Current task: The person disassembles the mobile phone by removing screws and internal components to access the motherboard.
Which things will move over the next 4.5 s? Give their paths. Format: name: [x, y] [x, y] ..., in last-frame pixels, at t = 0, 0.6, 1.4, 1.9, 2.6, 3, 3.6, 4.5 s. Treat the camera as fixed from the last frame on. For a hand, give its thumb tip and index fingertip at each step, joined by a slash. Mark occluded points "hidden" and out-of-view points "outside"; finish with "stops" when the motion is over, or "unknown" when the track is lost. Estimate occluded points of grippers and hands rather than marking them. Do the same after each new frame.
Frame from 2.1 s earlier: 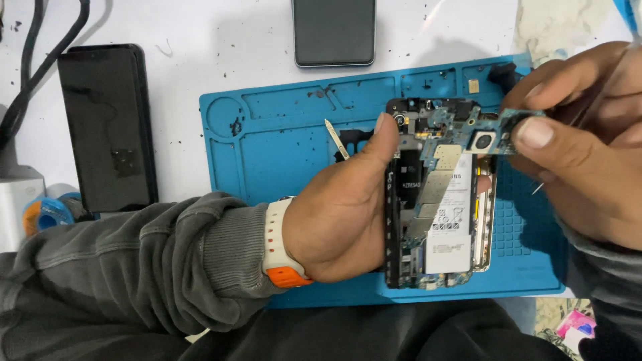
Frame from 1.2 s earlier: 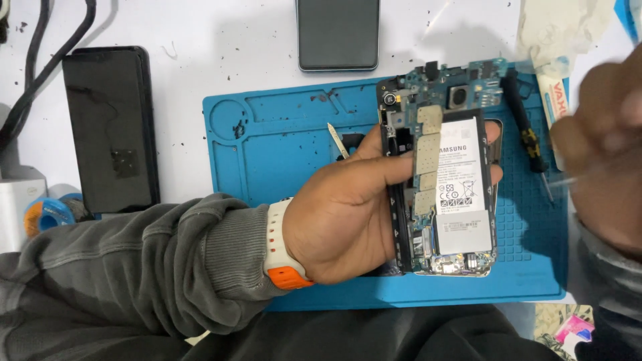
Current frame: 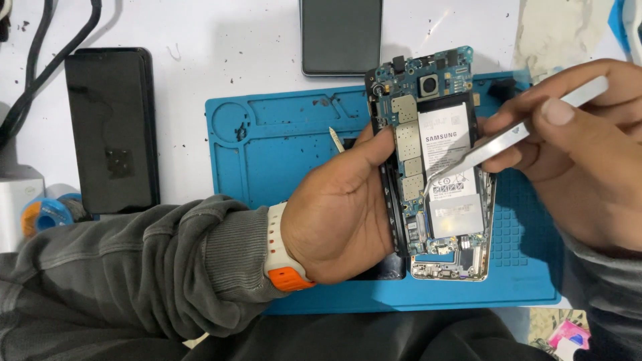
opened Samsung phone chassis with battery: [428, 160] [426, 161] [423, 158] [422, 155] [416, 146] stops
blue L-shaped motherboard: [410, 113] [406, 112] [398, 112] [395, 110] [390, 106] [390, 106] [388, 105] [393, 109]
curved metal tweezers: [514, 134] [491, 140] [489, 158] [491, 155] [492, 151] [492, 152] [491, 156] [491, 165]
left hand: [386, 131]/[434, 109] [385, 126]/[448, 120] [404, 143]/[432, 109] [400, 142]/[421, 107] [399, 139]/[421, 106] [400, 138]/[427, 101] [400, 139]/[430, 99] [401, 140]/[427, 104]
right hand: [539, 113]/[516, 100] [518, 116]/[503, 108] [496, 150]/[502, 137] [497, 182]/[494, 131] [497, 177]/[498, 129] [498, 175]/[500, 126] [483, 184]/[476, 146] [495, 197]/[495, 139]

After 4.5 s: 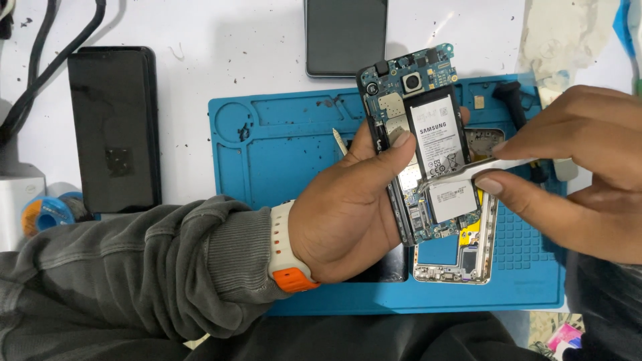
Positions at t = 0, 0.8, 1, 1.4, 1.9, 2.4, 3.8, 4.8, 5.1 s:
opened Samsung phone chassis with battery: [421, 149] [424, 152] [424, 152] [425, 157] [426, 156] [424, 159] [451, 186] [461, 195] [465, 197]
blue L-shaped motherboard: [396, 108] [400, 109] [399, 109] [404, 113] [403, 112] [406, 116] [509, 157] [557, 216] [543, 202]
left hand: [405, 139]/[430, 104] [407, 140]/[428, 108] [407, 139]/[430, 106] [408, 144]/[434, 110] [410, 143]/[437, 109] [412, 149]/[429, 110] [428, 201]/[459, 145] [456, 250]/[457, 115] [455, 254]/[469, 125]
right hand: [497, 198]/[498, 140] [494, 191]/[501, 148] [496, 193]/[501, 147] [492, 194]/[491, 159] [498, 192]/[501, 154] [493, 205]/[494, 161] [581, 138]/[564, 124] [611, 133]/[619, 142] [620, 121]/[593, 123]

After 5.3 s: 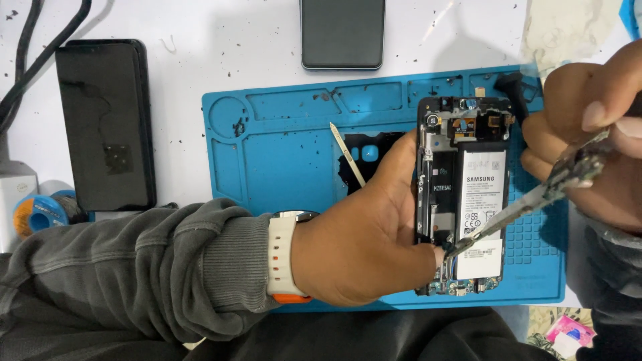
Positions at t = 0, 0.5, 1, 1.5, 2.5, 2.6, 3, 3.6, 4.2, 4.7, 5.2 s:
opened Samsung phone chassis with battery: [462, 196] [461, 195] [451, 179] [448, 179] [457, 214] [456, 215] [448, 185] [467, 200] [478, 195] [479, 201] [477, 203]
blue L-shaped motherboard: [537, 198] [544, 203] [554, 195] [549, 185] [482, 199] [479, 198] [460, 160] [516, 133] [515, 135] [510, 136] [500, 142]
curved metal tweezers: hidden hidden hidden outside [603, 91] [582, 90] [512, 89] [617, 39] [613, 31] [610, 32] [588, 40]
left hand: [452, 252]/[466, 119] [447, 240]/[468, 121] [436, 224]/[448, 112] [439, 218]/[444, 110] [473, 243]/[469, 141] [469, 242]/[471, 145] [463, 211]/[450, 119] [433, 188]/[428, 133] [442, 233]/[442, 132] [447, 256]/[441, 135] [449, 243]/[433, 130]
right hand: [610, 124]/[584, 118] [625, 114]/[594, 122] [594, 137]/[594, 112] [584, 119]/[558, 94] [492, 157]/[506, 130] [491, 153]/[493, 121] [493, 144]/[512, 93] [575, 77]/[555, 69] [576, 78]/[554, 68] [575, 79]/[554, 67] [555, 89]/[536, 75]

